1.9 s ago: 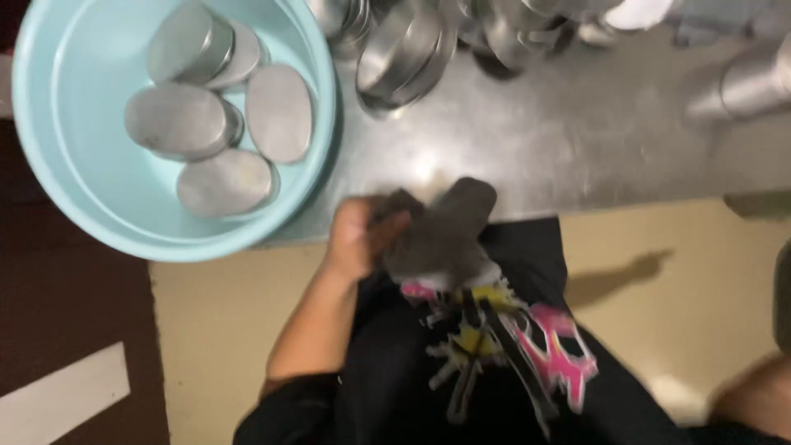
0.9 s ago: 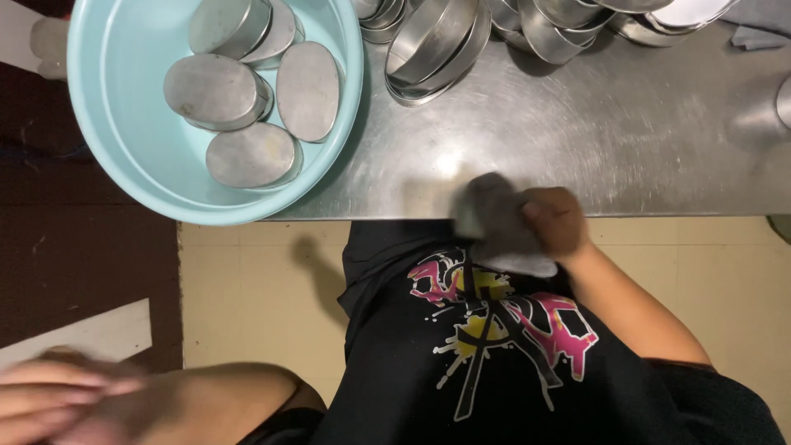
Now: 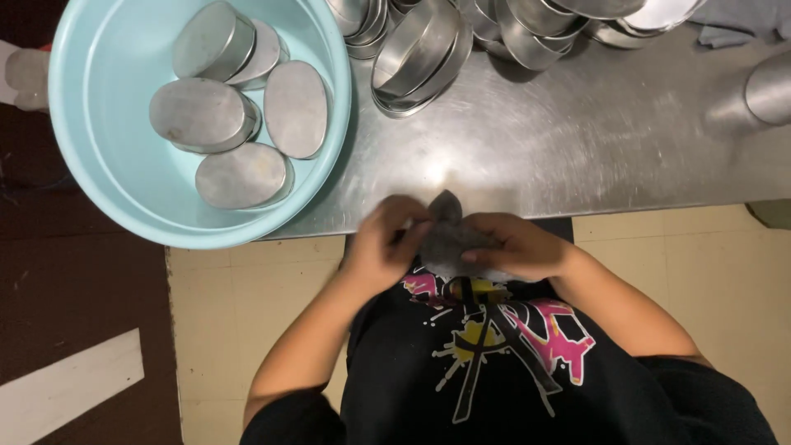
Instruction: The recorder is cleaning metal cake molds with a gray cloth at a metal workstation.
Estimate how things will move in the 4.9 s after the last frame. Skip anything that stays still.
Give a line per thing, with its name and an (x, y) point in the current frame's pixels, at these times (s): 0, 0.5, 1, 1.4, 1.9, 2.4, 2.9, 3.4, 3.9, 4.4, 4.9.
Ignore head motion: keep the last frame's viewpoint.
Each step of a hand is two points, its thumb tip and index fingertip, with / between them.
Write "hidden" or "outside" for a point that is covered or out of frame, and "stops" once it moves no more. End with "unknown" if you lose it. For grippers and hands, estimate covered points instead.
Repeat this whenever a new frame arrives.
gray cloth: (451, 241) (486, 239) (487, 237) (462, 244) (498, 233) (498, 248) (546, 141) (547, 148) stops
oval metal cake mold: hidden (415, 243) (406, 232) (399, 223) (450, 245) (435, 254) (393, 179) outside outside outside (385, 8)
left hand: (420, 225)/(420, 217) (357, 169)/(363, 199) (452, 230)/(443, 240) (375, 171)/(393, 192) (458, 234)/(447, 250) (430, 242)/(418, 250) (343, 192)/(359, 187) (368, 28)/outside (377, 11)/outside (371, 13)/outside (393, 40)/outside
right hand: (469, 255)/(457, 244) (517, 266)/(492, 242) (508, 243)/(500, 231) (482, 273)/(457, 243) (516, 193)/(500, 199) (522, 248)/(493, 227) (560, 140)/(556, 141) (555, 146)/(563, 154) stops

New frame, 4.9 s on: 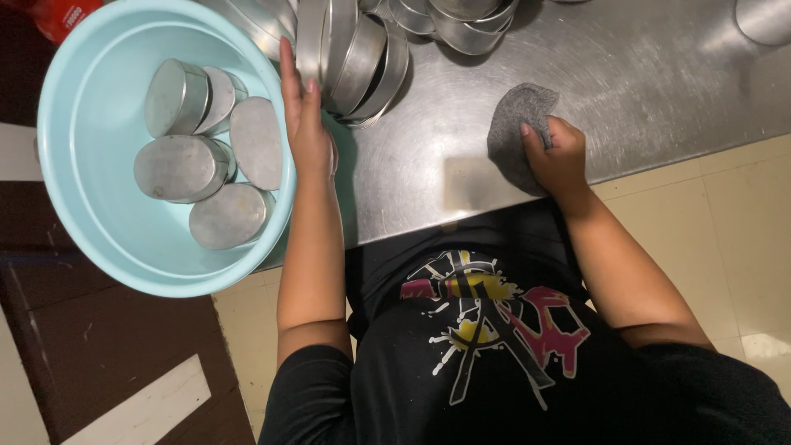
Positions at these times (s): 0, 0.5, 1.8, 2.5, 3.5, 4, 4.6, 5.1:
gray cloth: (519, 131) (519, 134) (521, 136) (533, 130) (458, 191) (469, 117) (467, 152) (500, 159)
oval metal cake mold: (324, 37) (337, 53) stops
oval metal cake mold: (177, 167) (177, 167) (188, 176) (443, 195) (451, 158) (447, 168) (455, 165) (455, 166)
left hand: (314, 80)/(283, 41) (299, 126)/(265, 79) (217, 166)/(133, 139) (453, 262)/(465, 160) (453, 208)/(402, 153) (465, 213)/(409, 150) (464, 214)/(412, 155) (467, 216)/(425, 153)
right hand: (524, 126)/(532, 131) (525, 129)/(533, 132) (527, 132)/(540, 140) (539, 127)/(546, 128) (447, 219)/(437, 199) (451, 167)/(454, 119) (428, 176)/(438, 169) (422, 166)/(423, 146)

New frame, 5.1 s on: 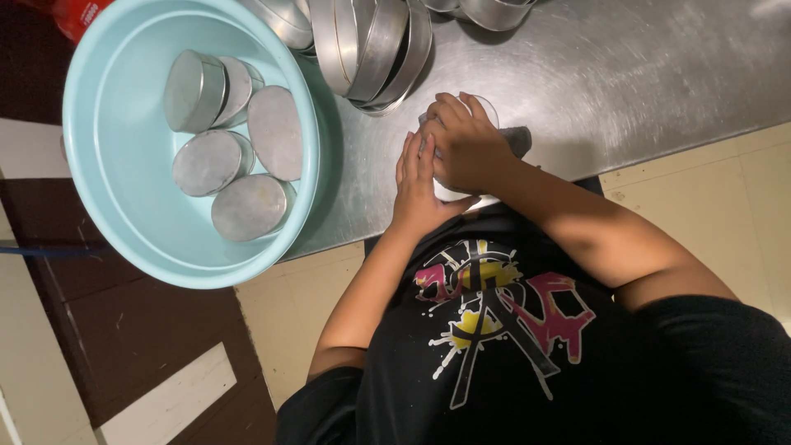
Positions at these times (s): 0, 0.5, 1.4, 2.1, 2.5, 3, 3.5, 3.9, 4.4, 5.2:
gray cloth: (509, 140) (511, 135) (534, 123) (521, 137) (516, 128) (512, 135) (507, 133) (495, 132) (496, 132) (489, 144)
oval metal cake mold: (462, 148) (461, 144) (465, 162) (471, 158) (472, 152) (431, 143) (422, 149) (426, 150) (441, 149) (442, 154)
left hand: (476, 200)/(430, 135) (475, 196)/(426, 130) (471, 210)/(420, 133) (473, 214)/(440, 138) (488, 198)/(465, 132) (454, 182)/(416, 130) (447, 186)/(411, 138) (448, 187)/(412, 141) (453, 189)/(410, 135) (407, 183)/(434, 164)
right hand: (427, 150)/(428, 128) (430, 146)/(427, 120) (447, 125)/(461, 118) (503, 144)/(499, 118) (505, 135)/(507, 103) (582, 108)/(587, 82) (563, 144)/(561, 142) (505, 147)/(523, 160) (518, 161)/(511, 157) (449, 257)/(446, 187)

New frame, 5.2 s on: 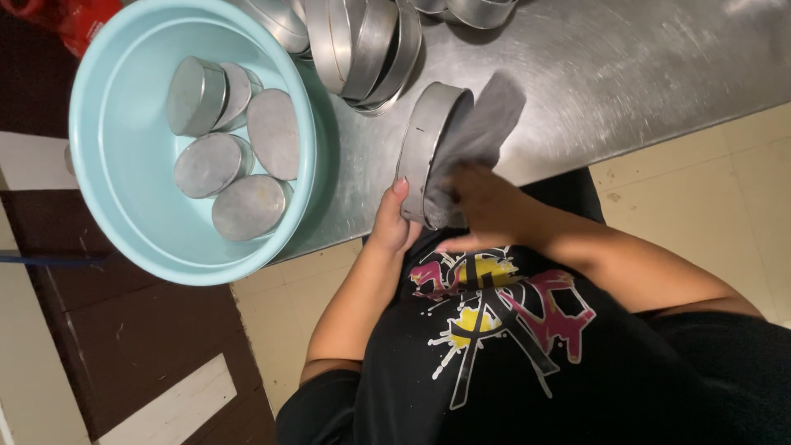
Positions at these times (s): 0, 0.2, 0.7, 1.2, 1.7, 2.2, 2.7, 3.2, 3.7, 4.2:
gray cloth: (476, 142) (482, 154) (471, 170) (471, 188) (438, 206) (488, 209) (443, 194) (454, 212) (499, 131) (427, 174)
oval metal cake mold: (433, 155) (449, 163) (440, 158) (443, 182) (408, 191) (450, 192) (410, 188) (422, 197) (426, 182) hidden
left hand: (400, 183)/(426, 166) (439, 199)/(425, 139) (417, 183)/(427, 149) (449, 211)/(412, 136) (382, 196)/(385, 129) (467, 250)/(429, 171) (379, 203)/(400, 161) (399, 212)/(370, 144) (407, 206)/(396, 173) (407, 185)/(430, 161)
right hand: (443, 253)/(437, 185) (451, 254)/(439, 177) (446, 268)/(421, 202) (447, 230)/(438, 202) (437, 283)/(421, 224) (476, 193)/(455, 172) (447, 258)/(433, 231) (440, 259)/(431, 219) (507, 130)/(489, 125) (440, 233)/(412, 238)

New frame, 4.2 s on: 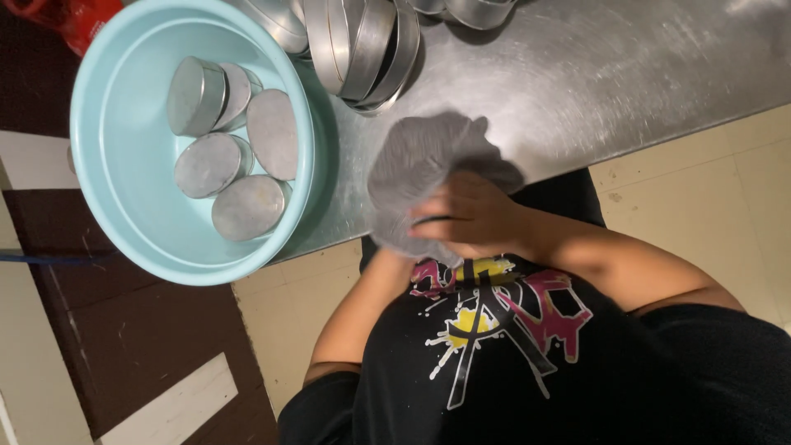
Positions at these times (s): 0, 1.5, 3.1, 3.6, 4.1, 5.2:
gray cloth: (430, 173) (458, 204) (475, 164) (483, 201) (465, 217) (466, 191)
oval metal cake mold: hidden (437, 213) hidden (470, 234) (422, 225) (421, 235)
left hand: (409, 184)/(432, 160) (434, 219)/(454, 235) (419, 216)/(452, 205) (468, 272)/(460, 262) (401, 195)/(419, 201) (455, 208)/(441, 221)
right hand: (442, 233)/(414, 238) (472, 161)/(475, 166) (425, 200)/(410, 204) (482, 171)/(467, 176) (466, 221)/(456, 203) (451, 249)/(454, 229)

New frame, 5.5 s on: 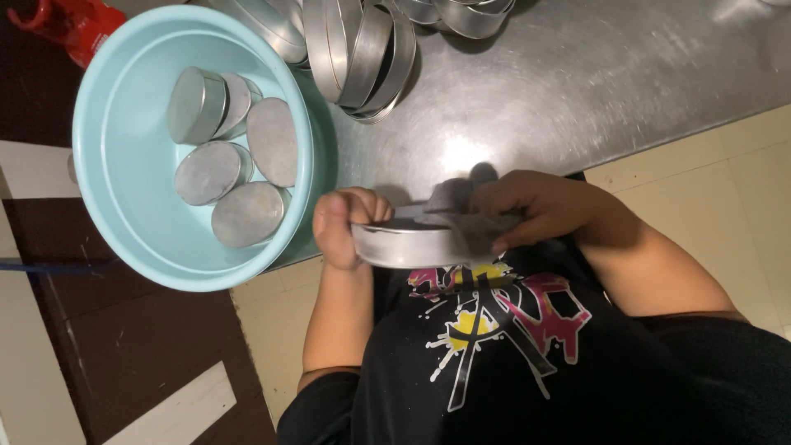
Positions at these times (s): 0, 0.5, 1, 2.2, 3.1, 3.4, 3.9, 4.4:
gray cloth: (470, 213) (488, 208) (470, 234) (461, 234) (475, 227) (463, 219) (441, 224) (453, 238)
oval metal cake mold: (418, 240) (434, 231) (423, 236) (416, 239) (425, 217) (420, 226) (410, 241) (406, 196)
left hand: (352, 201)/(369, 229) (344, 211)/(357, 232) (404, 211)/(401, 226) (399, 205)/(391, 234) (366, 199)/(387, 197) (441, 215)/(430, 231) (388, 206)/(410, 229) (347, 195)/(367, 195)
right hand: (501, 253)/(495, 234) (519, 228)/(488, 200) (477, 232)/(462, 218) (463, 265)/(477, 248) (469, 223)/(452, 203) (464, 221)/(480, 209) (453, 235)/(475, 229) (462, 244)/(443, 235)

